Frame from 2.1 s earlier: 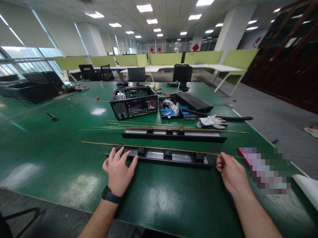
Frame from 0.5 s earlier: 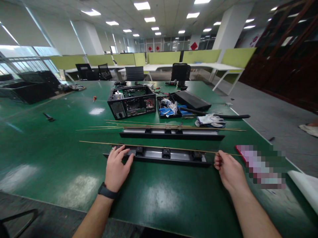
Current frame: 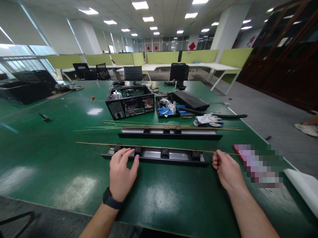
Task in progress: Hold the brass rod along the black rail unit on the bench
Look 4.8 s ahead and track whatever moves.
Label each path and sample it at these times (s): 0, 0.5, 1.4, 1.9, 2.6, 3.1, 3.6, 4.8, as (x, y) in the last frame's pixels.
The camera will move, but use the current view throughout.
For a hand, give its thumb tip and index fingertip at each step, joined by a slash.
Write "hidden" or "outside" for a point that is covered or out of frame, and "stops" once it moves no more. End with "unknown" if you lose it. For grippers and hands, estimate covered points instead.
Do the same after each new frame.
long thin brass rod: (158, 147) (157, 148) (151, 148) (149, 147) (148, 147) (146, 147) (150, 148) (143, 147)
left hand: (137, 156)/(135, 151) (171, 165)/(170, 152) (181, 164)/(173, 147) (180, 162)/(172, 148) stops
right hand: (215, 149)/(216, 154) (215, 149)/(216, 154) (216, 148)/(216, 154) (216, 148)/(216, 154) (216, 148)/(215, 154) (214, 148)/(211, 153) (221, 148)/(220, 153) (222, 144)/(220, 149)

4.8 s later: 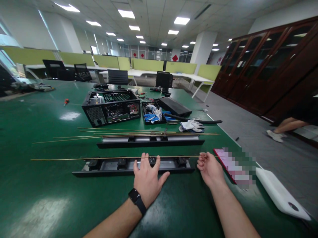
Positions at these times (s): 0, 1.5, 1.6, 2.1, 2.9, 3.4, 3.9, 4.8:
long thin brass rod: (127, 157) (147, 157) (149, 157) (119, 158) (120, 158) (140, 157) (118, 158) (121, 157)
right hand: (205, 149)/(203, 154) (215, 148)/(216, 155) (219, 149)/(220, 156) (191, 153)/(190, 159) (197, 152)/(199, 158) (214, 152)/(216, 157) (193, 153)/(195, 159) (194, 153)/(195, 158)

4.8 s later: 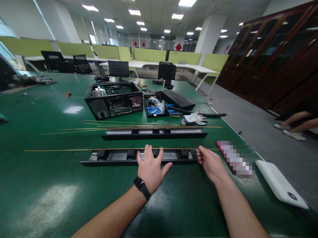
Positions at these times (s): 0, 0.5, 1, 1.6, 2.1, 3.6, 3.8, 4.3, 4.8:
long thin brass rod: (125, 149) (145, 149) (145, 149) (119, 149) (119, 149) (109, 150) (109, 149) (115, 150) (122, 149)
right hand: (197, 145)/(198, 150) (215, 145)/(217, 149) (216, 147)/(217, 151) (190, 145)/(189, 151) (194, 145)/(193, 150) (188, 145)/(187, 150) (189, 145)/(188, 150) (192, 145)/(192, 149) (198, 144)/(200, 149)

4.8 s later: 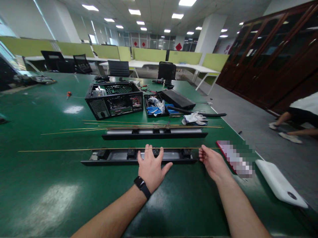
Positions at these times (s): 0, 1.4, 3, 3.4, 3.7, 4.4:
long thin brass rod: (122, 149) (120, 148) (156, 149) (130, 148) (121, 148) (115, 149)
right hand: (199, 143)/(200, 149) (196, 143)/(197, 148) (224, 146)/(227, 149) (200, 145)/(204, 150) (192, 145)/(194, 150) (193, 145)/(192, 150)

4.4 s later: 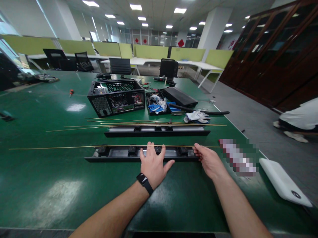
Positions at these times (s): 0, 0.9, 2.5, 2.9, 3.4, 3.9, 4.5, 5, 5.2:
long thin brass rod: (117, 146) (114, 146) (144, 146) (118, 146) (110, 146) stops
right hand: (194, 143)/(194, 148) (192, 143)/(191, 148) (221, 142)/(222, 148) (196, 142)/(196, 148) (189, 143)/(188, 149) (196, 142)/(194, 146) (198, 142)/(196, 147) stops

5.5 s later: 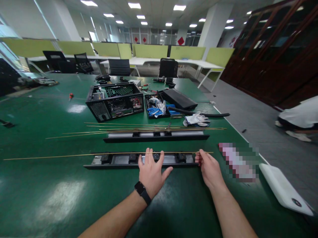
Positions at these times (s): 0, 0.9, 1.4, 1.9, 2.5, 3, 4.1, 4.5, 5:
long thin brass rod: (110, 153) hidden hidden hidden (115, 154) (109, 154) (135, 152) hidden hidden

